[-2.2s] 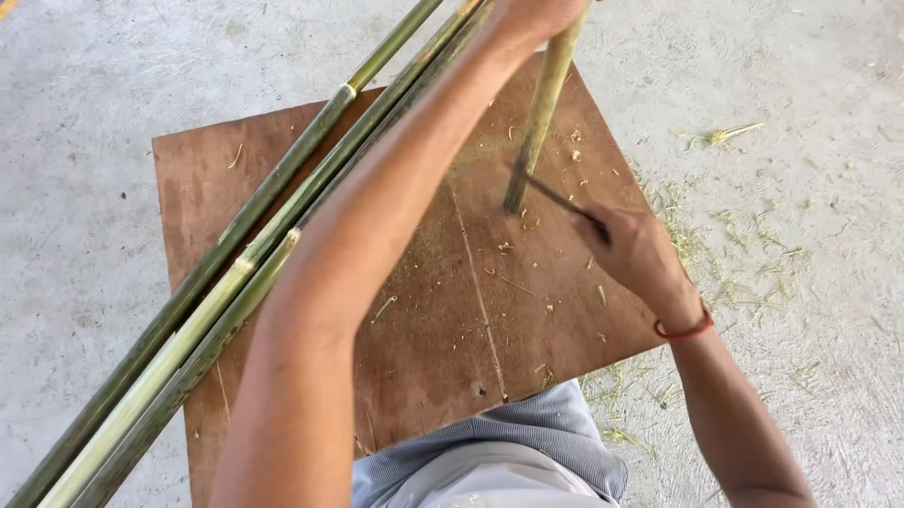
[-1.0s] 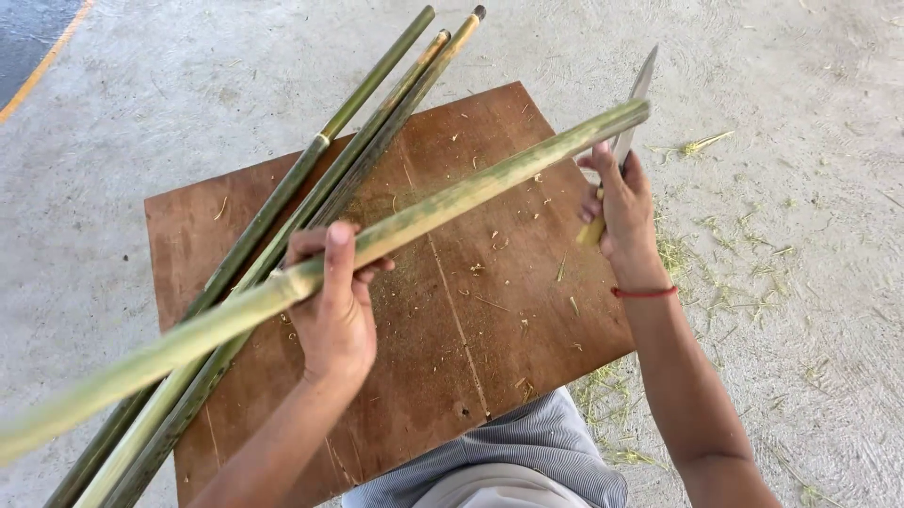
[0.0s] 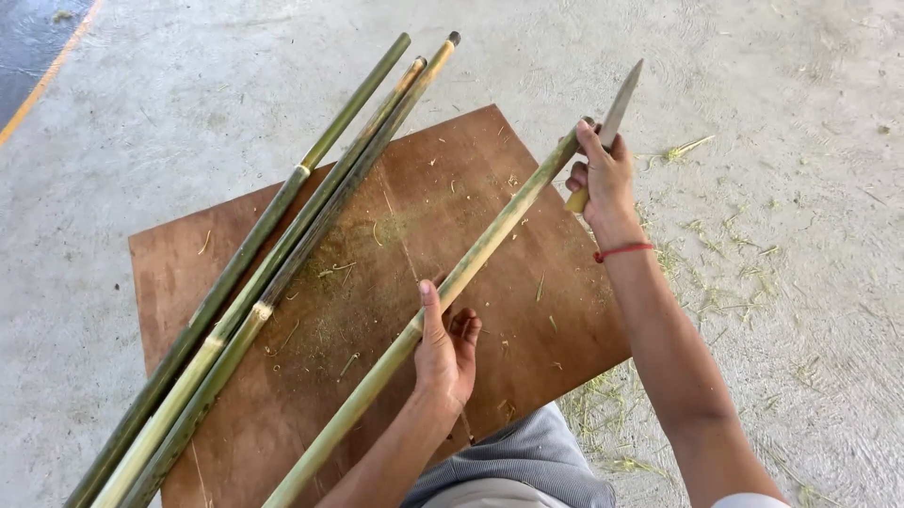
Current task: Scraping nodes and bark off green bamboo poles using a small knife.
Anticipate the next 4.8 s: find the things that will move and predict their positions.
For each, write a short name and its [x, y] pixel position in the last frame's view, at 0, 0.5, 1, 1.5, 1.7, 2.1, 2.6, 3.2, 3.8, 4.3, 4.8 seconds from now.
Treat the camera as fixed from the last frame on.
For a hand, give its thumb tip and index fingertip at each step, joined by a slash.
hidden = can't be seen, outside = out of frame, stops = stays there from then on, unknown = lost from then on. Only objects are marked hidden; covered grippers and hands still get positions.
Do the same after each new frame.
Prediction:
pale green scraped bamboo pole: [455, 285] [506, 215] [524, 166] [536, 154] [536, 146] [544, 146] [552, 128] [546, 126] [543, 145] [544, 132] [539, 141]
small knife: [609, 130] [589, 114] [587, 117] [578, 137] [568, 137] [563, 132] [540, 139] [525, 144] [574, 118] [538, 147] [552, 137]
left hand: [428, 288]/[449, 284] [509, 243]/[497, 222] [513, 194]/[505, 178] [526, 186]/[515, 164] [527, 181]/[518, 155] [537, 176]/[529, 154] [539, 173]/[530, 158] [525, 170]/[518, 159] stops
right hand: [584, 123]/[588, 127] [559, 118]/[578, 126] [600, 106]/[577, 135] [589, 128]/[566, 151] [577, 134]/[560, 154] [571, 138]/[565, 171] [552, 138]/[559, 168] [554, 145]/[560, 175] [586, 112]/[588, 140] [557, 142]/[560, 167] [578, 119]/[582, 146]

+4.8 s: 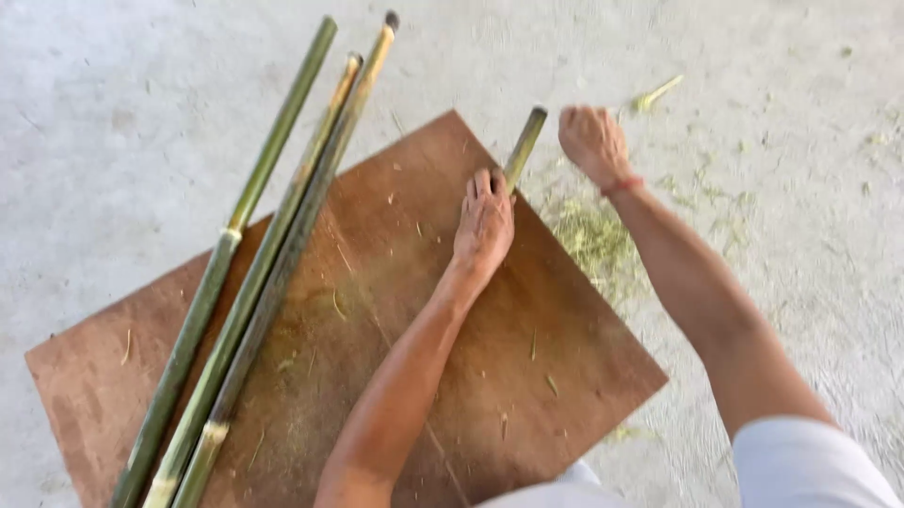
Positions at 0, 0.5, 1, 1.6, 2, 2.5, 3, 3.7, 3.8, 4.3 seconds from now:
small knife: [534, 138] [548, 122] [561, 107] [542, 140] [529, 162] [527, 150] [526, 165] [517, 162] [515, 162] [507, 159]
right hand: [565, 112]/[571, 146] [571, 114]/[571, 149] [578, 99]/[578, 133] [567, 114]/[569, 143] [554, 153]/[557, 176] [555, 144]/[555, 174] [544, 165]/[546, 171] [570, 118]/[566, 137] [577, 114]/[575, 132] [543, 152]/[554, 191]

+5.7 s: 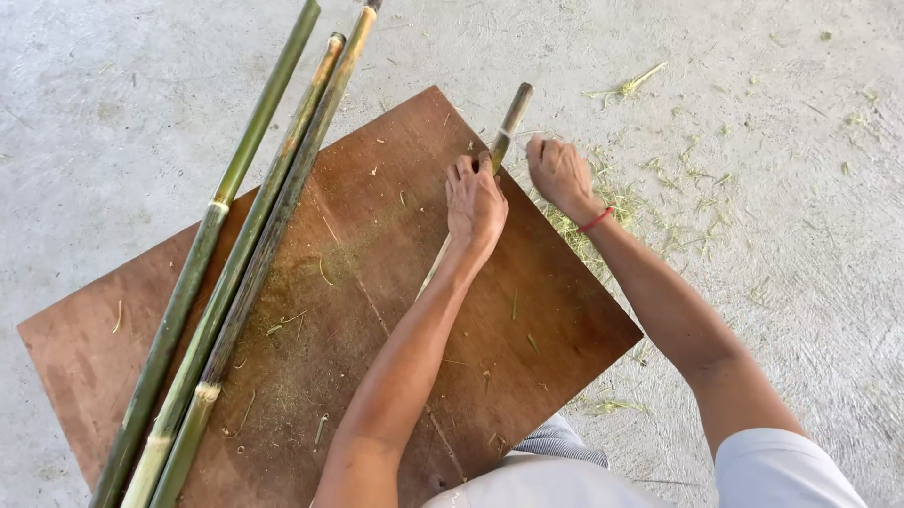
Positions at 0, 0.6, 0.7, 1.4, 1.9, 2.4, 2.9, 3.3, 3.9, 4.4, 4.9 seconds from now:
pale green scraped bamboo pole: [506, 133] [507, 126] [503, 125] [512, 141] [518, 143] [505, 157] [505, 159] [520, 140] [522, 138] [524, 133] [522, 155]
small knife: [510, 137] [494, 144] [491, 142] [570, 126] [500, 167] [515, 144] [523, 130] [505, 152] [503, 149] [499, 151] [523, 147]
left hand: [495, 176]/[483, 155] [495, 176]/[482, 156] [494, 176]/[482, 159] [501, 185]/[489, 164] [506, 189]/[484, 171] [501, 187]/[484, 176] [492, 189]/[488, 178] [502, 192]/[495, 156] [502, 184]/[493, 157] [503, 178]/[496, 155] [507, 185]/[502, 156]
right hand: [535, 135]/[541, 169] [528, 139]/[536, 177] [528, 135]/[540, 169] [570, 109]/[573, 150] [534, 163]/[547, 201] [539, 144]/[547, 181] [551, 121]/[560, 156] [540, 151]/[551, 190] [540, 138]/[549, 165] [530, 144]/[542, 179] [544, 132]/[551, 166]

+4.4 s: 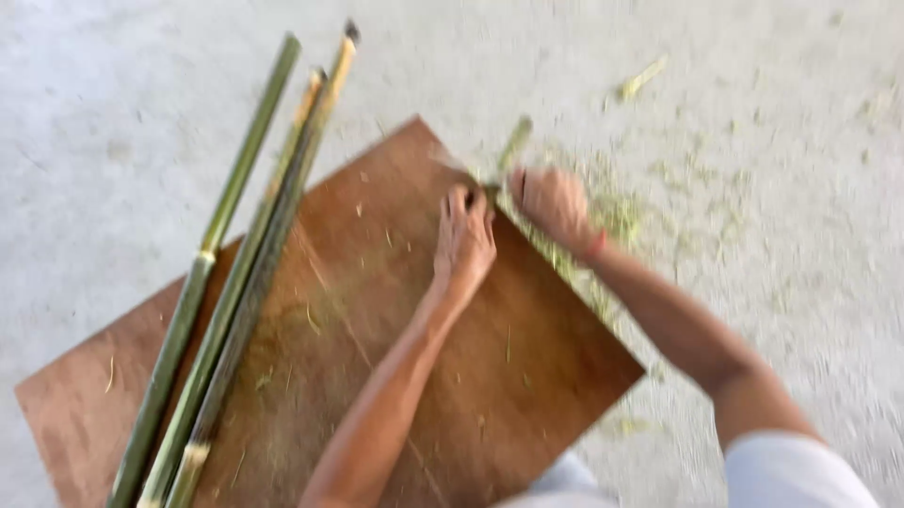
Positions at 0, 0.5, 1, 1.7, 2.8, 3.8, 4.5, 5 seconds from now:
pale green scraped bamboo pole: [507, 158] [507, 180] [505, 183] [513, 175] [517, 171] [517, 177] [510, 196] [511, 175]
small knife: [484, 174] [510, 169] [505, 170] hidden [548, 119] [527, 164] [515, 180] [523, 144]
left hand: [489, 205]/[480, 182] [493, 213]/[486, 182] [494, 213]/[483, 186] [496, 215]/[489, 184] [501, 217]/[491, 185] [499, 224]/[493, 194] [493, 228]/[486, 195] [499, 217]/[490, 185]
right hand: [517, 165]/[532, 200] [530, 152]/[540, 187] [537, 157]/[548, 183] [571, 127]/[577, 165] [568, 130]/[573, 162] [541, 159]/[554, 178] [540, 155]/[551, 182] [545, 135]/[555, 171]

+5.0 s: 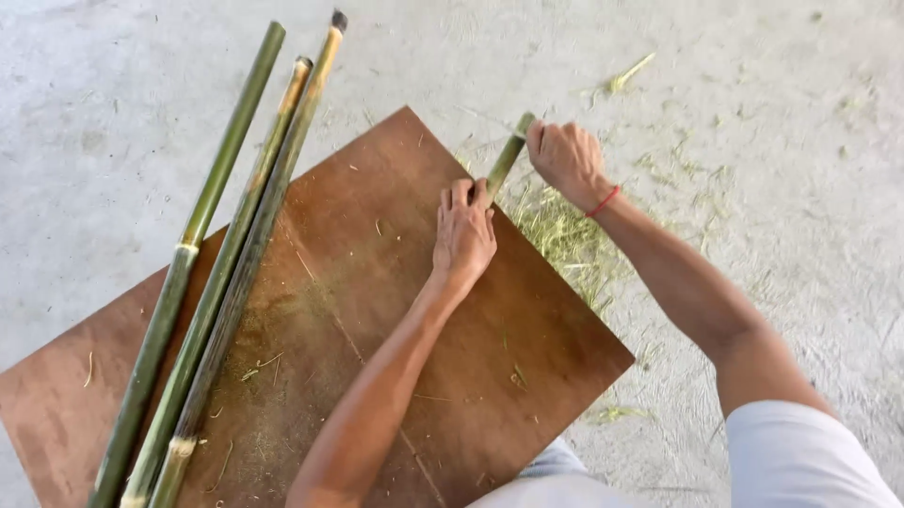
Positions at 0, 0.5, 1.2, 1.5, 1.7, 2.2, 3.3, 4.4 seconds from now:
pale green scraped bamboo pole: [503, 164] [508, 154] [516, 159] [517, 169] [509, 157] [497, 166] [478, 178] [473, 189]
small knife: [514, 133] [525, 127] [535, 135] [527, 134] [522, 133] [524, 163] [510, 118] [499, 158]
left hand: [491, 206]/[482, 174] [492, 218]/[486, 184] [495, 216]/[493, 180] [495, 208]/[492, 175] [496, 205]/[491, 173] [486, 213]/[476, 178] [461, 230]/[451, 199] [463, 226]/[451, 195]
right hand: [536, 124]/[547, 160] [560, 136]/[565, 177] [568, 145]/[566, 185] [595, 133]/[591, 144] [561, 141]/[563, 179] [554, 164]/[555, 196] [526, 136]/[537, 180] [519, 164]/[532, 202]

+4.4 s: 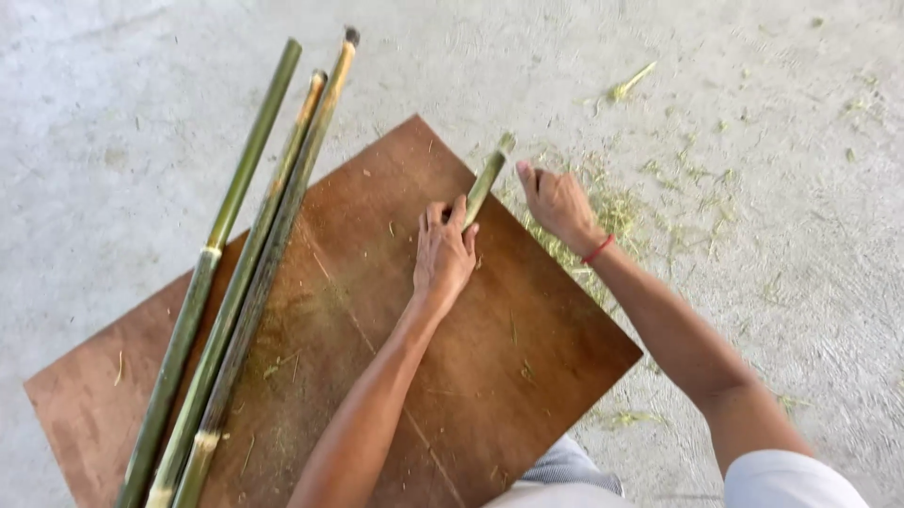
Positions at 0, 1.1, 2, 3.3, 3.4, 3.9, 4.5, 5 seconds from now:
pale green scraped bamboo pole: [482, 186] [477, 182] [489, 183] [493, 163] [494, 163] [495, 157] [501, 157] [495, 162]
small knife: [506, 157] [501, 161] [538, 129] [484, 169] [481, 174] [475, 171] [477, 168] [494, 164]
right hand: [525, 163]/[539, 200] [521, 167]/[539, 205] [546, 138]/[555, 171] [513, 167]/[529, 207] [511, 170]/[528, 208] [507, 158]/[522, 194] [515, 151]/[526, 174] [517, 144]/[531, 178]

